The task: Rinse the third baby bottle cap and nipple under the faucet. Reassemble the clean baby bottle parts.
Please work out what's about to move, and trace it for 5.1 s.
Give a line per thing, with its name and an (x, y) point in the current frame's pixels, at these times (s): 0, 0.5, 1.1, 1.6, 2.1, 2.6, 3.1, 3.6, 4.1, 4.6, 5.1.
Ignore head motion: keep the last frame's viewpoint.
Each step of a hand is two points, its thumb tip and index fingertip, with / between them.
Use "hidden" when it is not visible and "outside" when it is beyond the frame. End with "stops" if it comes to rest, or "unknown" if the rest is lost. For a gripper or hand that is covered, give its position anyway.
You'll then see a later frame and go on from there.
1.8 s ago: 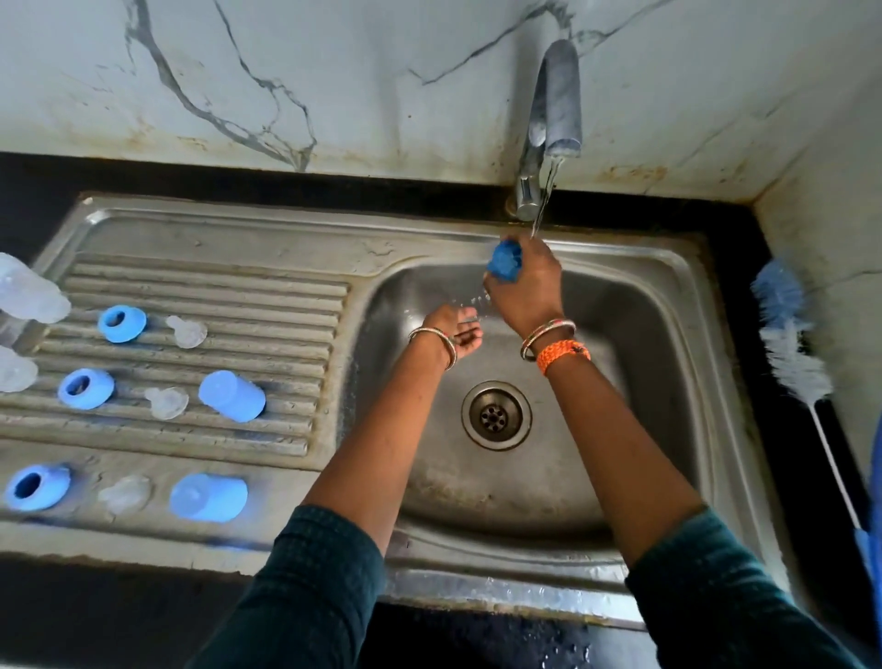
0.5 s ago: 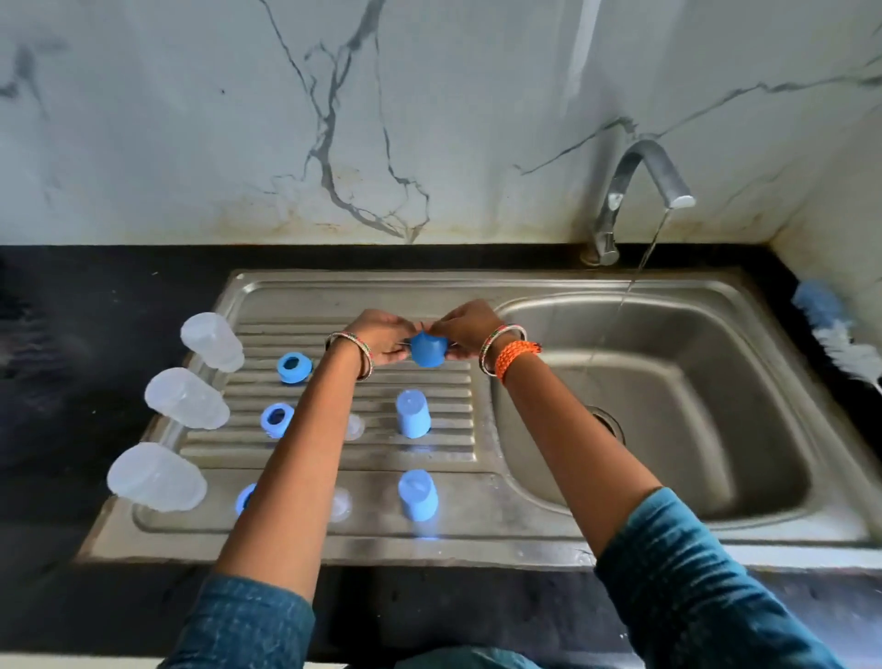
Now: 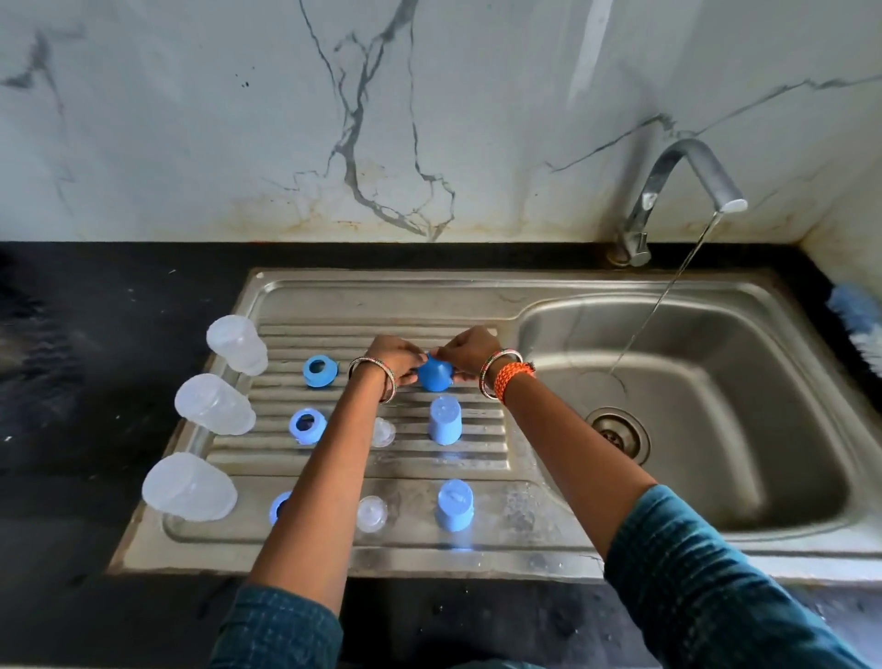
clear baby bottle: (190, 487) (190, 487) (190, 487) (190, 487) (190, 487) (190, 487) (190, 487) (196, 464) (599, 364) (642, 417) (535, 470)
left hand: (423, 363)/(425, 359) (623, 370)/(613, 336) (630, 366)/(596, 317) (636, 338)/(637, 328) (642, 412)/(639, 373) (618, 403)/(631, 364) (198, 418)/(226, 403) (113, 438)/(138, 433) (463, 370)/(489, 375) (525, 383)/(553, 383) (478, 402)/(504, 402)
right hand: (429, 349)/(443, 364) (626, 402)/(636, 372) (651, 263)/(658, 261) (648, 229)/(654, 239) (664, 413)/(663, 395) (671, 390)/(663, 377) (242, 463)/(248, 444) (152, 461)/(221, 405) (586, 382)/(603, 368) (638, 393)/(685, 407) (504, 492)/(539, 451)

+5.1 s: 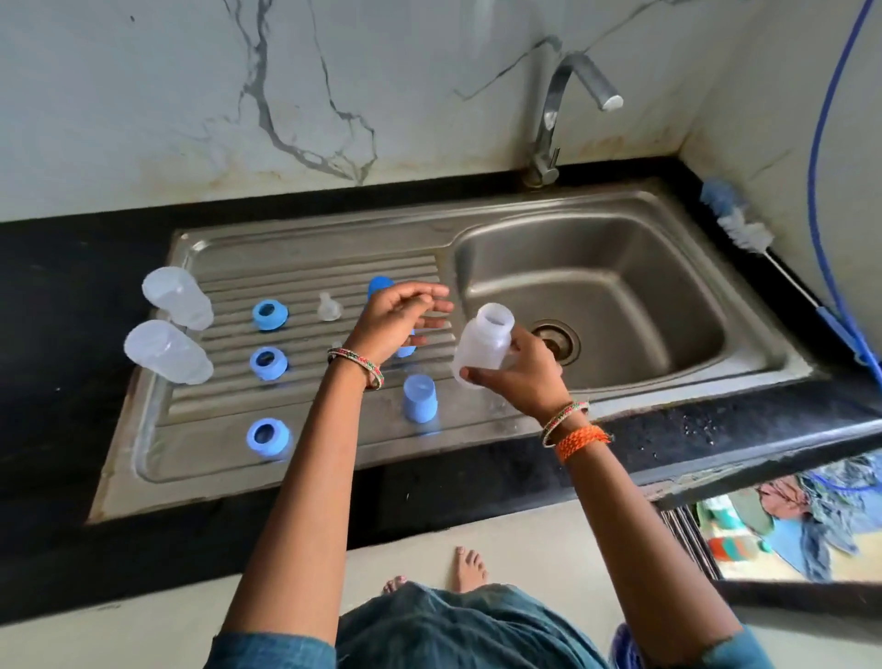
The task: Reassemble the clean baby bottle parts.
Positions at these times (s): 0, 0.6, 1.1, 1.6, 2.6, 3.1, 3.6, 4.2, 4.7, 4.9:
clear baby bottle: (482, 345) (471, 378) stops
blue bottle collar ring: (269, 437) (269, 437) (264, 434) (479, 172) (408, 286) (313, 337) (428, 280) (505, 284) (471, 280) (454, 266)
clear bottle nipple: (344, 423) (344, 423) (344, 423) (344, 423) (344, 423) (339, 431) (560, 301) (528, 253) (483, 263) (489, 246)
left hand: (425, 297)/(448, 293) (307, 321)/(326, 312) (198, 377)/(220, 364) (368, 269)/(387, 266) (391, 279)/(414, 274) (311, 322)/(313, 320) (420, 270)/(430, 281) (492, 270)/(503, 279) (456, 260)/(470, 270) (435, 252)/(453, 263)
right hand: (459, 371)/(484, 336) (425, 355)/(451, 279) (254, 450)/(259, 412) (478, 159)/(457, 176) (404, 303)/(411, 284) (338, 416)/(328, 413) (594, 298)/(589, 296) (540, 262)/(538, 231) (486, 273)/(482, 250) (481, 260)/(494, 240)

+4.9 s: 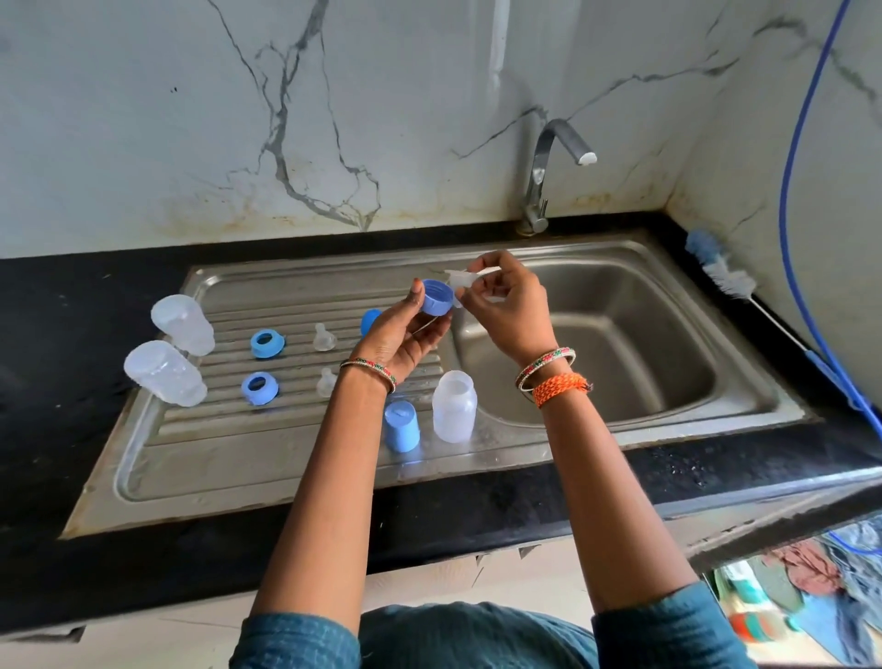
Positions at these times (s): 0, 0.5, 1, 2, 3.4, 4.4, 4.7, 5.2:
blue bottle collar ring: (436, 297) (436, 304) (407, 283) (368, 299) (389, 281) (447, 334) (468, 364) (460, 388)
clear bottle nipple: (469, 279) (435, 288) (408, 281) hidden (388, 276) (463, 318) (474, 353) (465, 362)
left hand: (418, 283)/(436, 294) (418, 290)/(433, 295) (382, 274)/(406, 277) (365, 319)/(369, 300) (380, 284)/(382, 267) (437, 333)/(443, 309) (466, 413)/(456, 358) (468, 414)/(447, 348)
right hand: (459, 290)/(471, 272) (449, 282)/(442, 272) (393, 300)/(404, 287) (346, 302)/(357, 290) (393, 280)/(389, 263) (450, 342)/(447, 312) (468, 379)/(446, 347) (426, 388)/(457, 351)

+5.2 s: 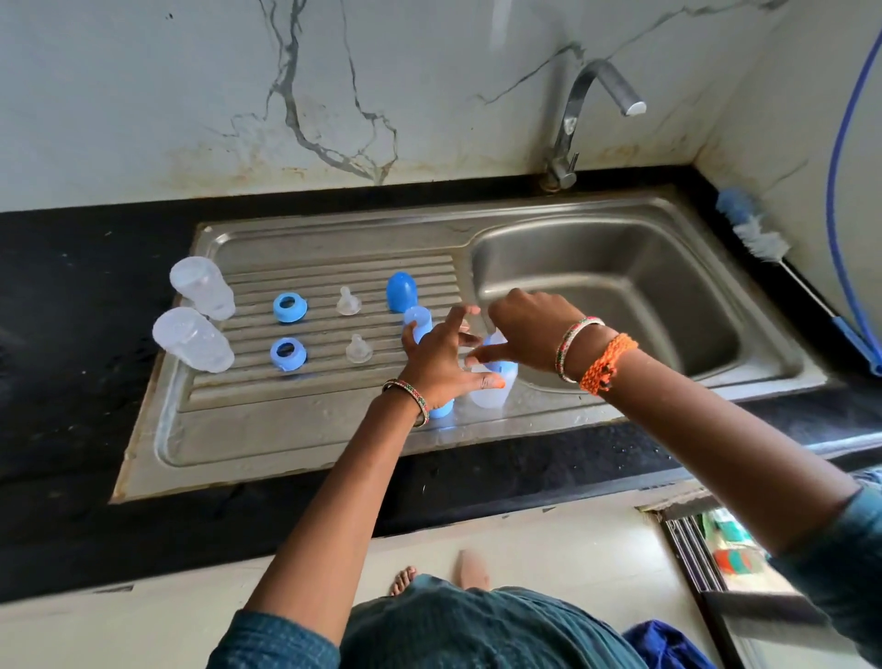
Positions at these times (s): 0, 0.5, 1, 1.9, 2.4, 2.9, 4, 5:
clear baby bottle: (491, 383) (490, 384) (488, 385) (488, 388) (488, 388) (489, 389) (490, 391) (434, 348)
blue bottle collar ring: (502, 357) (496, 353) (499, 353) (498, 354) (498, 358) (503, 354) (500, 359) (433, 307)
clear bottle nipple: (509, 332) (500, 341) (503, 342) (504, 341) (506, 342) (508, 339) (505, 346) (431, 288)
left hand: (507, 382)/(484, 316) (506, 380)/(480, 319) (503, 381)/(481, 326) (505, 378)/(486, 325) (507, 377)/(482, 321) (506, 378)/(483, 323) (507, 379)/(479, 323) (446, 338)/(435, 292)
right hand: (468, 357)/(496, 319) (490, 364)/(485, 332) (504, 363)/(473, 350) (504, 365)/(475, 338) (483, 354)/(489, 274) (514, 374)/(481, 288) (494, 374)/(506, 352) (466, 376)/(527, 316)

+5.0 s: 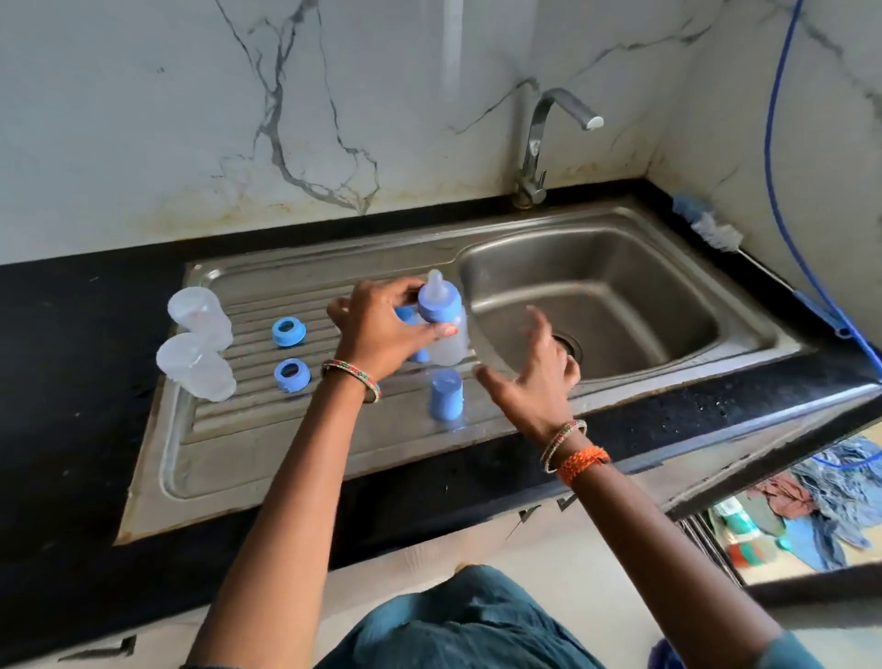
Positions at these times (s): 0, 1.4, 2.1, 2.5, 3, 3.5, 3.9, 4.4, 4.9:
clear baby bottle: (446, 339) (463, 387) (462, 394) (460, 394) (438, 256) (393, 245) stops
blue bottle collar ring: (440, 303) (465, 352) hidden hidden hidden hidden hidden hidden hidden
clear bottle nipple: (436, 286) (467, 338) hidden hidden hidden hidden hidden hidden hidden
light blue bottle cap: (445, 395) (503, 292) (464, 338) (465, 341) (449, 197) (395, 197) stops
clear baby bottle: (196, 367) (196, 367) (196, 367) (196, 367) (196, 367) (196, 367) (196, 367) (196, 367) (216, 326)
left hand: (455, 331)/(439, 290) (475, 375)/(462, 341) (466, 378)/(454, 345) (461, 379)/(455, 348) (441, 254)/(414, 204) (355, 237)/(356, 218) (356, 230)/(361, 211) (153, 293)/(150, 278) (165, 350)/(175, 337)
right hand: (479, 363)/(527, 307) (507, 283)/(522, 270) (456, 342)/(461, 323) (454, 350)/(466, 318) (434, 225)/(460, 169) (386, 217)/(408, 155) (370, 215)/(408, 155) (229, 289)/(236, 243) (188, 337)/(216, 281)

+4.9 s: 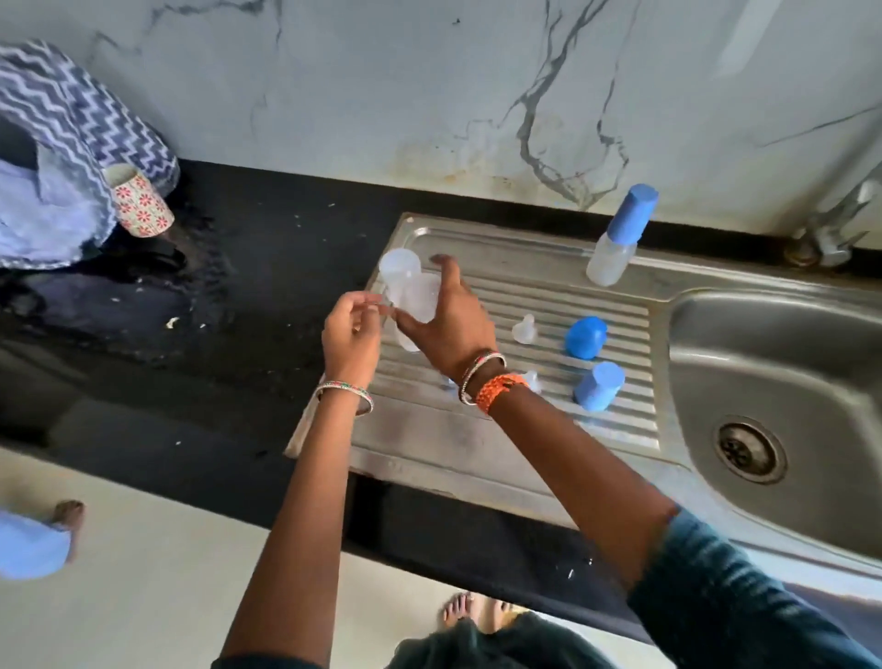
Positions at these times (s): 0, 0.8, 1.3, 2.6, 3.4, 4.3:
clear baby bottle: (418, 306) outside (864, 413) (601, 463) stops
blue bottle collar ring: (456, 363) (456, 363) (456, 363) (456, 363) (468, 366) outside
left hand: (370, 309)/(381, 301) (680, 348)/(714, 354) (686, 381)/(708, 386) (508, 396)/(527, 388) (437, 348)/(448, 337) (717, 314)/(747, 318)
right hand: (393, 309)/(432, 261) outside (869, 395)/outside (644, 418)/(662, 363) (467, 379)/(451, 335) outside

